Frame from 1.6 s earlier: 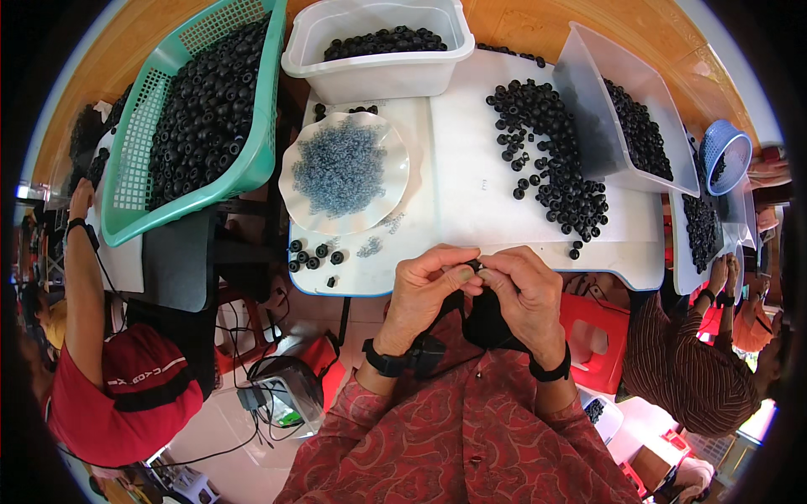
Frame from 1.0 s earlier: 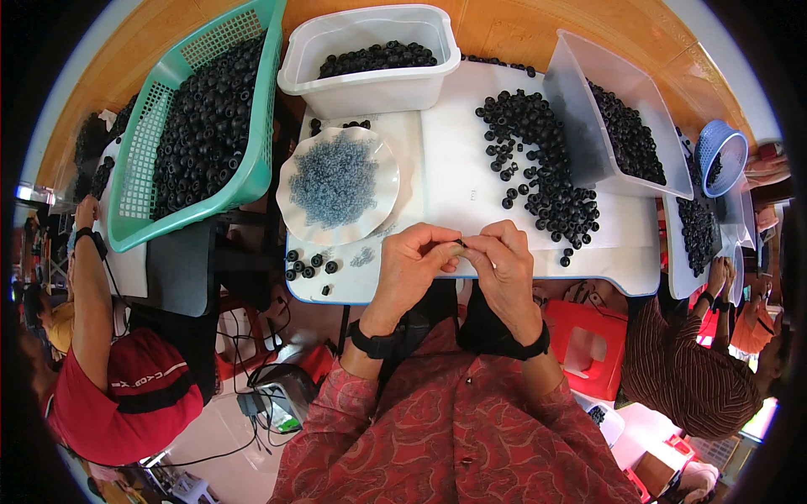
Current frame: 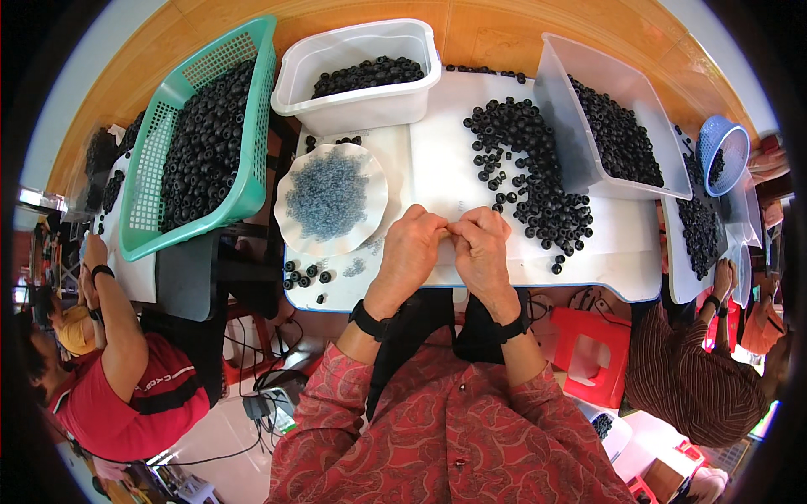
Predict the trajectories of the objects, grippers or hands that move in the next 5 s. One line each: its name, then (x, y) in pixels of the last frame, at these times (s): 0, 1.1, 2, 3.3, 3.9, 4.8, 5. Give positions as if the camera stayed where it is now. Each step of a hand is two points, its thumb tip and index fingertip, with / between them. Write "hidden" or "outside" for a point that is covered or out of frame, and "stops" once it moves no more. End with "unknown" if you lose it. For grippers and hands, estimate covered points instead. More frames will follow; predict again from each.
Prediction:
left hand: (442, 229)/(445, 223) (456, 248)/(454, 237) (446, 231)/(447, 226) (442, 240)/(444, 230) (444, 235)/(445, 220) stops
right hand: (461, 236)/(452, 232) (423, 244)/(423, 214) (465, 223)/(463, 217) (432, 220)/(415, 213) (472, 242)/(475, 219) (452, 241)/(448, 230) (451, 240)/(448, 229)

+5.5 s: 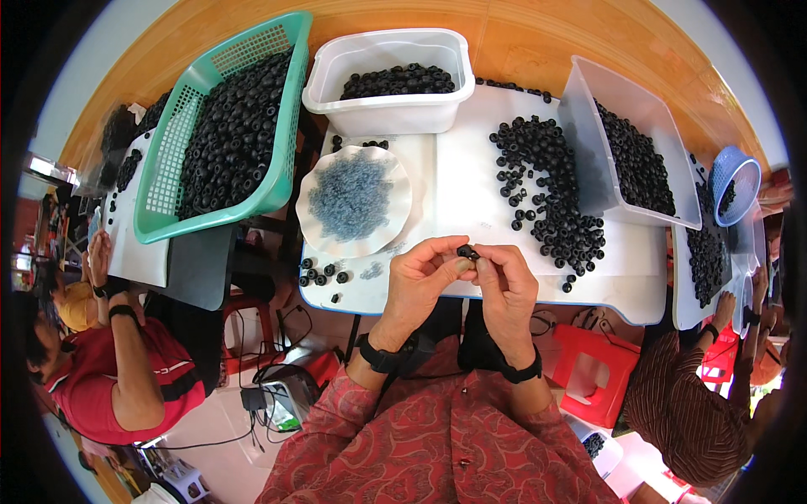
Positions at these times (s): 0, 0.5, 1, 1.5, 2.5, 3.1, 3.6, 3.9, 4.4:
black round plastic bead: (465, 252) (460, 258) (457, 263) (458, 265) (460, 265) (462, 267) (459, 273) (456, 271) (452, 276)
small black plastic insert: (475, 257) (476, 268) (474, 269) (470, 270) (473, 269) (472, 272) (468, 275) hidden hidden
left hand: (461, 261)/(464, 239) (452, 267)/(460, 244) (447, 270)/(455, 247) (449, 274)/(457, 250) (452, 274)/(463, 251) (459, 277)/(465, 252) (459, 283)/(463, 256) (456, 282)/(458, 258) (451, 284)/(454, 263)
right hand: (481, 261)/(477, 249) (480, 276)/(479, 261) (477, 280)/(478, 265) (472, 282)/(475, 265) (476, 279)/(478, 266) (474, 280)/(476, 267) (472, 284)/(474, 269) (472, 283)/(472, 269) (468, 286)/(467, 274)

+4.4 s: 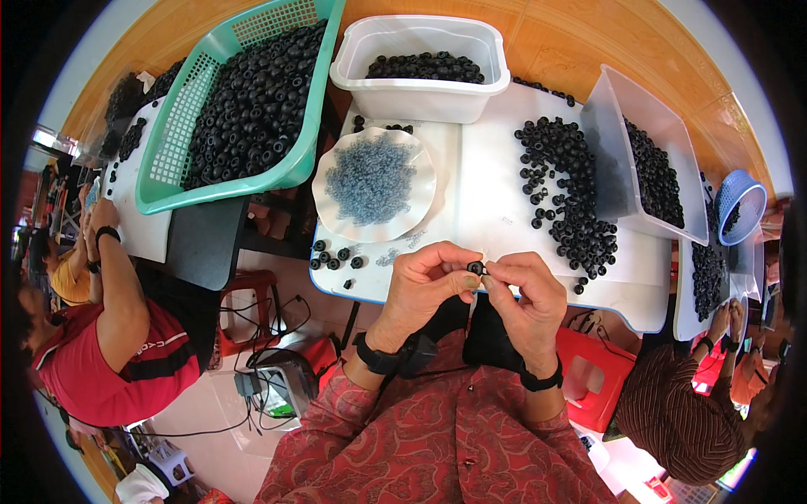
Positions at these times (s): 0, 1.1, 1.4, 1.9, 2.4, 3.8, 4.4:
black round plastic bead: (475, 268) (465, 256) (462, 245) (461, 244) hidden hidden hidden
left hand: (473, 277)/(477, 256) (461, 263)/(466, 250) (459, 251)/(463, 242) (460, 249)/(464, 238) (464, 253)/(465, 246) (461, 254)/(469, 244) (463, 250)/(468, 239)
right hand: (490, 280)/(492, 267) (477, 262)/(476, 254) (474, 251)/(472, 243) (471, 251)/(472, 247) (487, 244)/(485, 235) (481, 248)/(487, 235) (466, 244)/(475, 247)

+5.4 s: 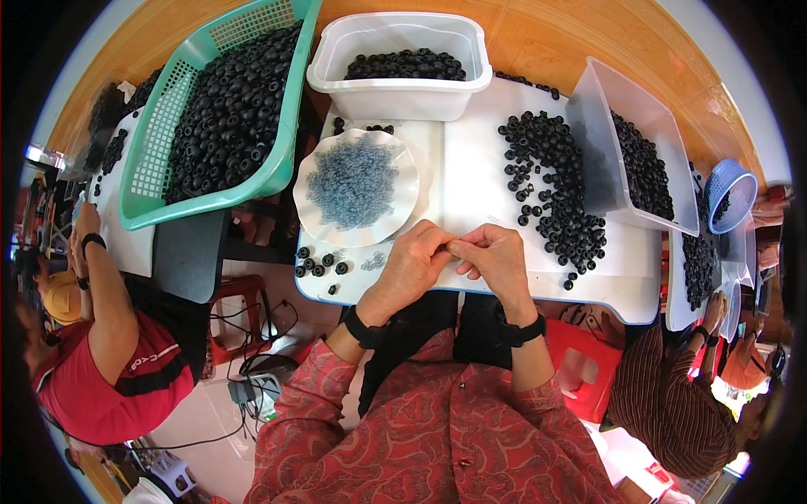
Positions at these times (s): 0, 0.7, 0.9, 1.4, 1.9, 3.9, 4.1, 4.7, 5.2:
black round plastic bead: hidden hidden hidden (457, 248) (450, 247) (507, 334) (509, 346) (513, 361) (493, 328)
left hand: (451, 251)/(454, 238) (454, 257)/(463, 238) (454, 259)/(462, 241) (454, 256)/(462, 236) (447, 256)/(455, 236) (503, 347)/(517, 318) (508, 356)/(522, 329) (509, 371)/(524, 349) (495, 337)/(504, 317)
right hand: (454, 242)/(460, 246) (457, 246)/(462, 251) (458, 248)/(462, 254) (464, 247)/(462, 248) (473, 253)/(465, 247) (528, 341)/(520, 334) (532, 351)/(527, 350) (536, 361)/(529, 359) (512, 326)/(505, 325)

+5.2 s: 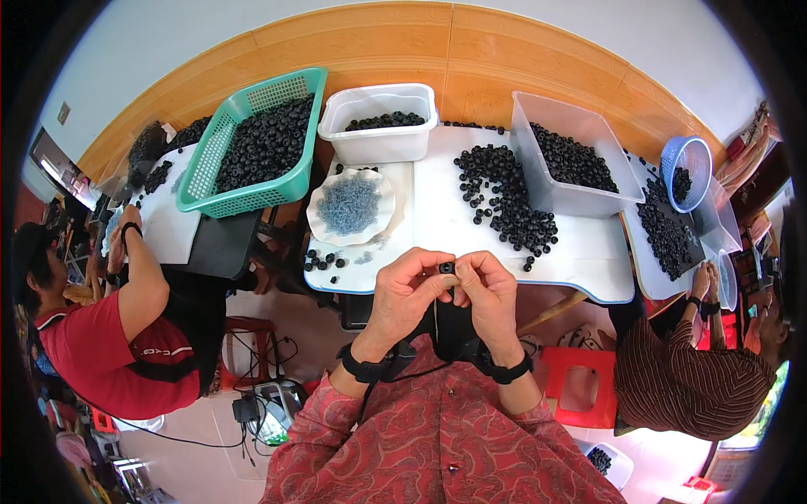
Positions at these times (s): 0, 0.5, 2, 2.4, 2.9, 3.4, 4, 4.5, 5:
left hand: (449, 276)/(453, 259) (452, 263)/(459, 250) (448, 232)/(447, 226) (461, 242)/(462, 241) (466, 231)/(468, 233) (464, 180)/(477, 156) (471, 197)/(492, 187) (475, 151)/(488, 143) (491, 161)/(508, 159)
right hand: (460, 263)/(457, 269) (464, 250)/(462, 260) (468, 247)/(465, 252) (472, 247)/(470, 237) (476, 246)/(479, 243) (476, 250)/(477, 248) stops

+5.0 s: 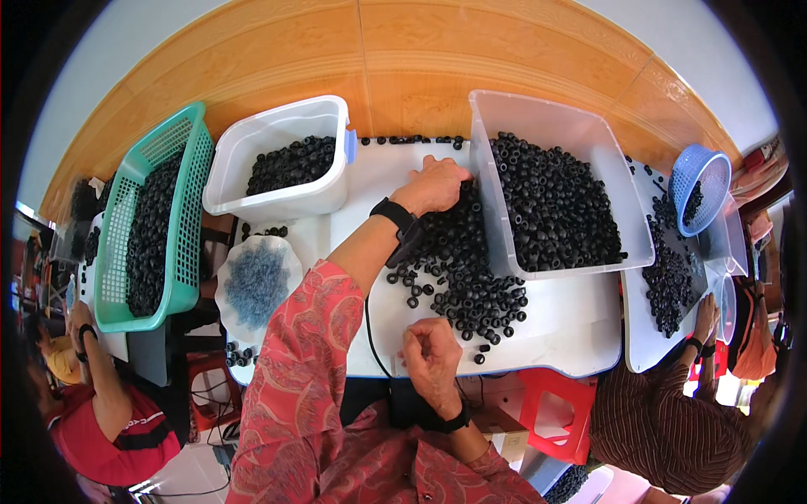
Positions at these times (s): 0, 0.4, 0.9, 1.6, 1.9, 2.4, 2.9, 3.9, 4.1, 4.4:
pile of black beads: (463, 256) (465, 258) (465, 261) (464, 259) (458, 260) (454, 260) (464, 265) (456, 263) (453, 265) (454, 270)
left hand: (441, 189)/(467, 181) (432, 214)/(466, 205) (434, 215)/(464, 210) (441, 197)/(465, 196) (420, 181)/(445, 172) (404, 200)/(427, 190) (420, 255)/(450, 226) (390, 254)/(402, 232) (399, 257)/(408, 241) (393, 302)/(400, 288)

